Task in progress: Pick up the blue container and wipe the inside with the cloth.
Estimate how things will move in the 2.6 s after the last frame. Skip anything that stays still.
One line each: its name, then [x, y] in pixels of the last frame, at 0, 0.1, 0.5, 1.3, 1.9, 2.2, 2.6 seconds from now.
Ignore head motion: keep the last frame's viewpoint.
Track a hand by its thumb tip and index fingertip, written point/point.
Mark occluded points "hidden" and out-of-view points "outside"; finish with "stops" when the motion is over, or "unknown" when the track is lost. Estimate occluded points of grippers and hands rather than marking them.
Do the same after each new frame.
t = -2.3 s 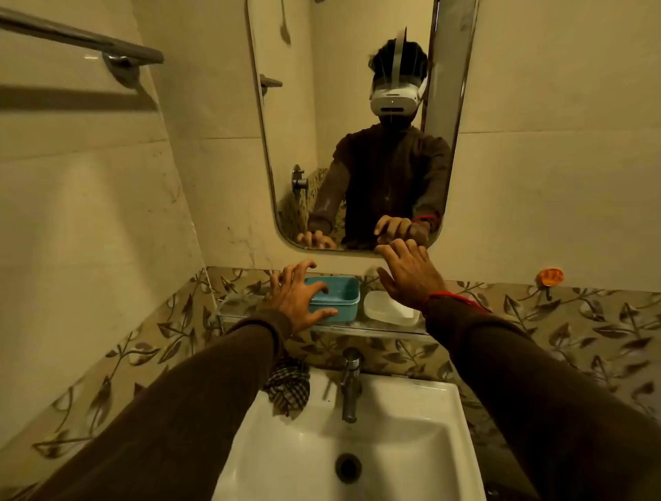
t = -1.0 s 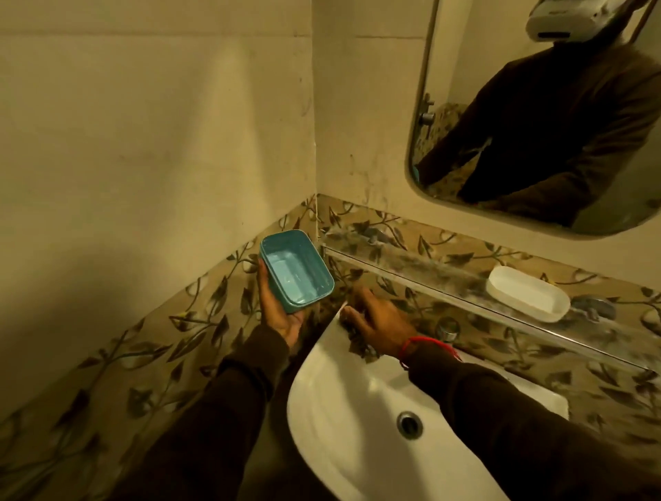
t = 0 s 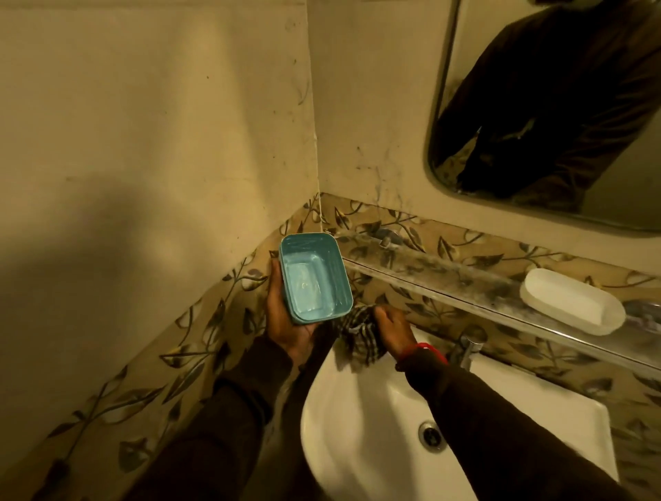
blue plastic container: [315, 278] [317, 270] [395, 321] [534, 298] [544, 289] [561, 308] [526, 329]
checkered cloth: [360, 334] [358, 334] [432, 287] [557, 410] [562, 409] [585, 453] [604, 403]
left hand: [279, 265]/[316, 258] [279, 257]/[319, 250] [390, 260]/[429, 258] [507, 278]/[558, 302] [520, 274]/[574, 298] [543, 278]/[598, 311] [576, 290]/[614, 324]
right hand: [375, 306]/[366, 314] [386, 294]/[368, 301] [474, 235]/[456, 241] [546, 357]/[524, 346] [541, 342]/[527, 333] [537, 380]/[528, 365] [597, 341]/[565, 305]

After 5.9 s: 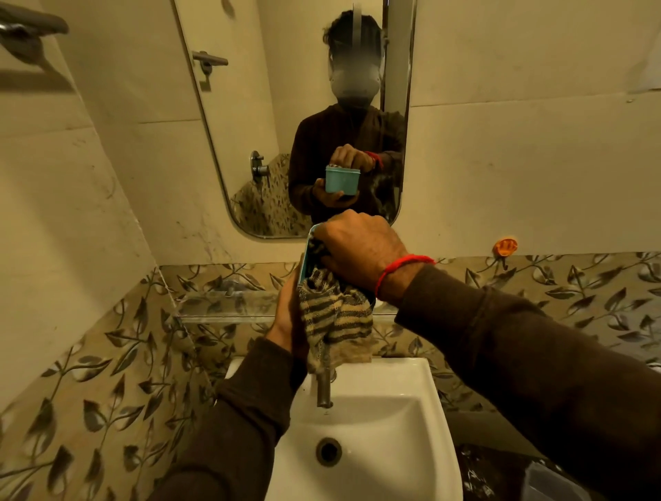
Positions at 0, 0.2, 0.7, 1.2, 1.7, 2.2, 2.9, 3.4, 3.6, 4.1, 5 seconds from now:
blue plastic container: hidden [304, 264] [360, 269] [323, 266] [317, 298] [325, 308] [331, 297] [319, 279] [328, 291] [325, 297] [310, 303]
checkered cloth: [335, 313] [332, 304] [348, 320] [361, 333] [375, 330] [336, 258] [348, 245] [358, 292] [341, 267] [355, 320] [374, 303]
right hand: [315, 247]/[316, 232] [311, 236]/[314, 217] unknown

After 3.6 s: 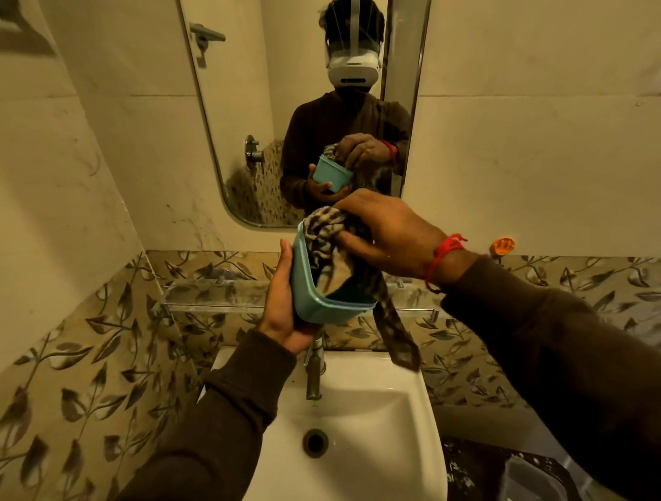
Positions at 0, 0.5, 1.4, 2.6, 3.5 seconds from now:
blue plastic container: [325, 284] [321, 290] [306, 296] [316, 296] [329, 305]
checkered cloth: [341, 260] [352, 316] [375, 300] [360, 335] [361, 376]
left hand: [289, 245]/[330, 243] [294, 252]/[329, 259] [271, 269]/[317, 269] [286, 256]/[326, 260] [301, 266]/[327, 265]
right hand: [337, 232]/[331, 211] [340, 296]/[316, 251] [355, 241]/[347, 258] [340, 306]/[328, 277] [349, 345]/[354, 358]

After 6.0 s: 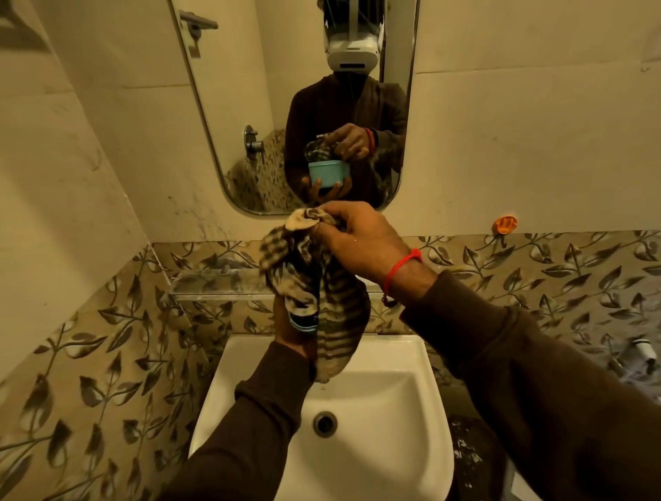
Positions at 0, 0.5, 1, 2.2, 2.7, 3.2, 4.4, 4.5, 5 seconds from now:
blue plastic container: hidden [309, 274] [301, 305] [311, 307] [319, 306] [327, 296] [310, 274] [307, 272] [272, 283]
checkered cloth: [318, 284] [335, 334] [332, 314] [344, 305] [344, 319] [364, 324] [324, 342] [324, 330] [385, 220]
right hand: [306, 220]/[300, 221] [304, 308]/[299, 306] [330, 263]/[304, 264] [334, 267]/[315, 257] [347, 294]/[331, 287] [329, 299]/[312, 267] [297, 306]/[303, 319] [300, 299]/[303, 315] [386, 178]/[352, 176]

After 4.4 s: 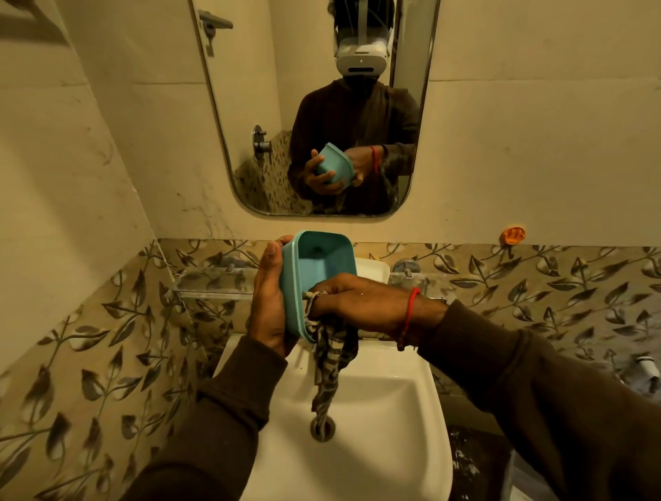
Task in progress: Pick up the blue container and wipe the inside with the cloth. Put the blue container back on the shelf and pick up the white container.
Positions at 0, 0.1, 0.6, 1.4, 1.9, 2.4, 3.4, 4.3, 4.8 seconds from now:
blue plastic container: [317, 277] [315, 275] [282, 284] [325, 298] [327, 287] [319, 283] [284, 263] [260, 266] [258, 268]
checkered cloth: [330, 346] [332, 334] [398, 226] [349, 346] [357, 314] [346, 341] [323, 264] [289, 263] [368, 237]
left hand: [281, 244]/[309, 247] [274, 246]/[316, 247] [275, 270]/[307, 258] [289, 283]/[339, 280] [286, 253]/[328, 249] [279, 256]/[307, 255] [258, 267]/[249, 249] [237, 259]/[229, 259] [304, 254]/[302, 243]
right hand: [305, 309]/[311, 322] [308, 302]/[311, 318] [401, 185]/[367, 181] [333, 328]/[325, 335] [330, 274]/[322, 253] [315, 310]/[322, 319] [332, 231]/[321, 232] [302, 236]/[296, 238] [400, 192]/[368, 193]

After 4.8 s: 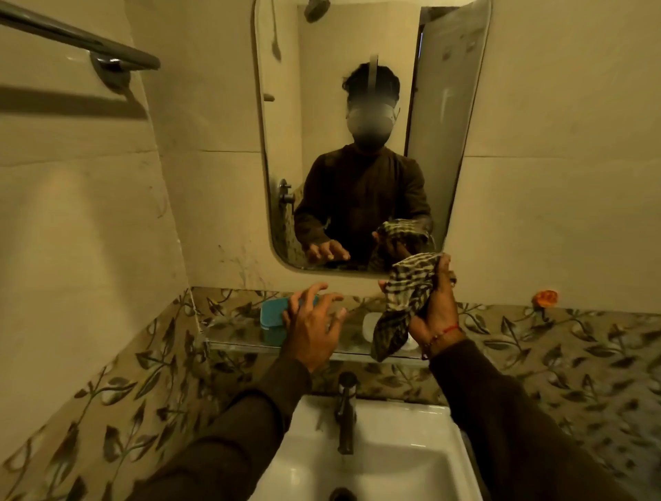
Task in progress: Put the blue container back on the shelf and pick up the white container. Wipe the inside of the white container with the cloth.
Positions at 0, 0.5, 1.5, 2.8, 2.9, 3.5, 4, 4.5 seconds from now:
checkered cloth: [407, 297] [513, 335] [429, 346] [410, 360] [412, 349] [399, 381] [417, 336] [414, 382]
white plastic container: [378, 329] [409, 330] [410, 354] [411, 390] [415, 386] [396, 328] [420, 369] [398, 328]
left hand: [341, 311]/[339, 299] [394, 335]/[396, 333] [396, 322]/[401, 310] [375, 325]/[424, 330] [379, 324]/[426, 329] [362, 303]/[405, 304] [387, 312]/[428, 314] [362, 309]/[402, 314]
right hand: [440, 256]/[405, 254] [505, 298]/[500, 301] [412, 341]/[411, 323] [416, 370]/[397, 320] [417, 351]/[407, 313] [399, 387]/[381, 358] [428, 337]/[416, 309] [407, 381]/[395, 358]

